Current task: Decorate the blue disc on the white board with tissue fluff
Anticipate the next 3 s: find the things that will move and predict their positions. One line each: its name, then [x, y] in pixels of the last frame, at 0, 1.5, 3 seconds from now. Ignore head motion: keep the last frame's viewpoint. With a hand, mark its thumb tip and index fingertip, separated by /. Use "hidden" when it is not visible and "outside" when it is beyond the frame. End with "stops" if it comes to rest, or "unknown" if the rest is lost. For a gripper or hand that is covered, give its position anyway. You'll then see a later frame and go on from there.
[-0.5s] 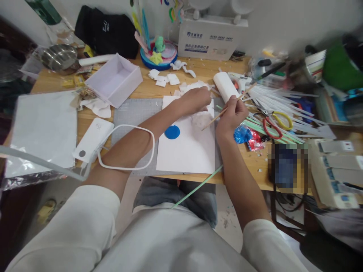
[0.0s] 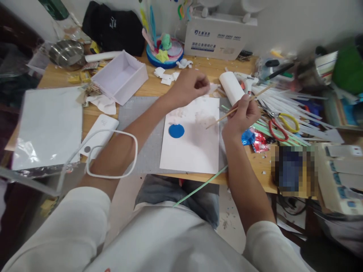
thin wooden stick: hidden [201, 118] [199, 99]
small white tissue piece: [213, 88] [175, 125] [174, 121]
left hand: [206, 91]/[206, 94] [173, 123]/[174, 125] [168, 122]/[174, 121]

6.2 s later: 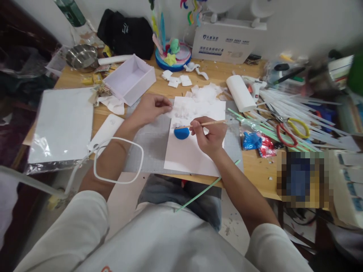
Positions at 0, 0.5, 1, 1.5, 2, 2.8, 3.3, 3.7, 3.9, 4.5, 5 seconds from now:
thin wooden stick: [203, 125] [206, 119] [205, 120] [202, 122] [199, 121] [208, 112] [203, 118] [205, 119] [204, 123] [210, 121] [208, 121]
small white tissue piece: [172, 108] [177, 123] [179, 124] [180, 126] [180, 126] [178, 125] [178, 124] [178, 122] [178, 124] hidden hidden
left hand: [173, 109]/[172, 108] [174, 124]/[175, 125] [178, 124]/[180, 124] [179, 125]/[180, 125] [179, 123]/[180, 125] [175, 125]/[181, 122] [175, 126]/[181, 119] [176, 119]/[180, 116] [175, 109]/[179, 107] [194, 89]/[195, 86] [193, 79]/[195, 79]
right hand: [193, 122]/[189, 130] [200, 115]/[195, 122] [202, 115]/[196, 122] [194, 119]/[192, 125] [192, 118]/[190, 125] [204, 106]/[199, 118] [198, 114]/[193, 122] [199, 114]/[194, 122] [207, 116]/[199, 124] stops

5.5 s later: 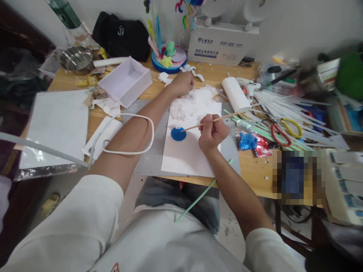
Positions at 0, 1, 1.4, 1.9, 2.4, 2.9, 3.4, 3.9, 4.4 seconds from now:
thin wooden stick: [207, 122] [201, 126] [203, 125] [197, 128] [188, 124] [211, 104] [222, 115] [222, 115] [207, 122]
small white tissue piece: hidden hidden hidden hidden hidden hidden hidden [186, 94] [164, 107]
left hand: [194, 88]/[193, 88] [173, 126]/[171, 126] [174, 127]/[176, 127] [175, 127]/[176, 128] [175, 122]/[174, 127] [170, 124]/[175, 124] [177, 85]/[182, 85] [182, 95]/[184, 95] [166, 116]/[166, 105]
right hand: [208, 116]/[200, 125] [198, 121]/[192, 127] [202, 121]/[194, 126] [191, 124]/[187, 129] [183, 121]/[183, 130] [207, 97]/[200, 112] [229, 101]/[218, 117] [228, 103]/[216, 119] [206, 116]/[197, 125]

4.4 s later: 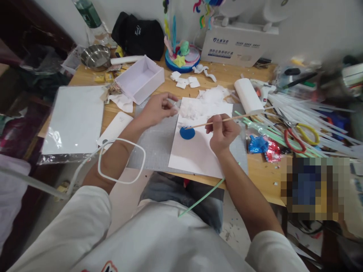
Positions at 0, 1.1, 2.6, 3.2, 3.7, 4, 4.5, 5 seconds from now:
thin wooden stick: [218, 122] [211, 126] [192, 110] [216, 121] [212, 123] [211, 124] [216, 126] [218, 124]
small white tissue piece: [175, 105] [183, 127] [183, 126] [185, 125] [183, 124] [181, 124] hidden hidden
left hand: [177, 113]/[177, 103] [182, 126]/[183, 127] [180, 130]/[181, 127] [183, 126]/[183, 128] [181, 124]/[181, 126] [176, 123]/[180, 124] [191, 90]/[196, 92] [196, 93]/[199, 91]
right hand: [218, 115]/[207, 124] [208, 122]/[200, 127] [185, 102]/[194, 118] [214, 114]/[206, 124] [210, 117]/[203, 123] [211, 119]/[204, 124] [221, 118]/[210, 129] [219, 116]/[209, 127]

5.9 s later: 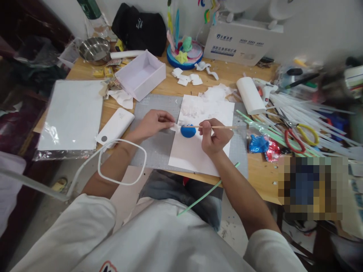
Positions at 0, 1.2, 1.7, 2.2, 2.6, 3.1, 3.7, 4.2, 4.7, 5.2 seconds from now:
thin wooden stick: [207, 127] [208, 128] [192, 116] [240, 108] [244, 117] [240, 118] [214, 127] [211, 126] [214, 132] [206, 135]
small white tissue piece: [176, 127] [186, 124] [184, 121] [185, 122] [184, 123] hidden hidden hidden hidden hidden
small white tissue piece: hidden hidden hidden hidden hidden hidden [177, 103] [179, 130] [183, 127] [184, 125]
left hand: [176, 126]/[174, 124] [184, 125]/[183, 124] [180, 120]/[180, 123] [179, 120]/[183, 121] [191, 94]/[195, 94] [194, 94]/[197, 91] [174, 104]/[173, 100] [177, 130]/[178, 131] [180, 126]/[181, 126] [181, 126]/[181, 126]
right hand: [206, 123]/[199, 128] [202, 124]/[197, 129] [184, 115]/[190, 126] [240, 98]/[224, 110] [260, 104]/[242, 119] [254, 106]/[234, 119] [218, 121]/[209, 127] [212, 122]/[204, 124] [212, 129]/[204, 132] [202, 132]/[196, 134]

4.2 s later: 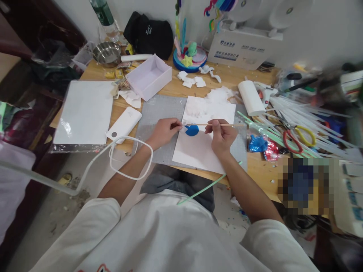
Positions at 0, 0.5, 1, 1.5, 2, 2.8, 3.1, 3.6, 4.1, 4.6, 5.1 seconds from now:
thin wooden stick: [214, 125] [217, 130] [209, 132] [191, 115] [245, 106] [230, 121] [225, 122] [223, 120] [238, 120] [241, 120] [242, 119]
small white tissue piece: [184, 128] [187, 125] [189, 124] [185, 123] [187, 123] [191, 121] hidden hidden hidden hidden hidden
left hand: [182, 128]/[183, 129] [184, 124]/[185, 125] [185, 124]/[186, 125] [179, 121]/[184, 123] [180, 124]/[184, 122] [190, 120]/[190, 119] [189, 119]/[190, 120] [189, 120]/[190, 120] [191, 113]/[193, 111] [229, 79]/[218, 87] [225, 82]/[227, 83]
right hand: [215, 120]/[208, 123] [215, 127]/[207, 129] [205, 129]/[200, 132] [184, 116]/[189, 125] [248, 96]/[231, 110] [232, 115]/[220, 121] [225, 116]/[214, 123] [227, 113]/[216, 120] [248, 112]/[229, 120] [257, 111]/[236, 120] [256, 109]/[236, 119]

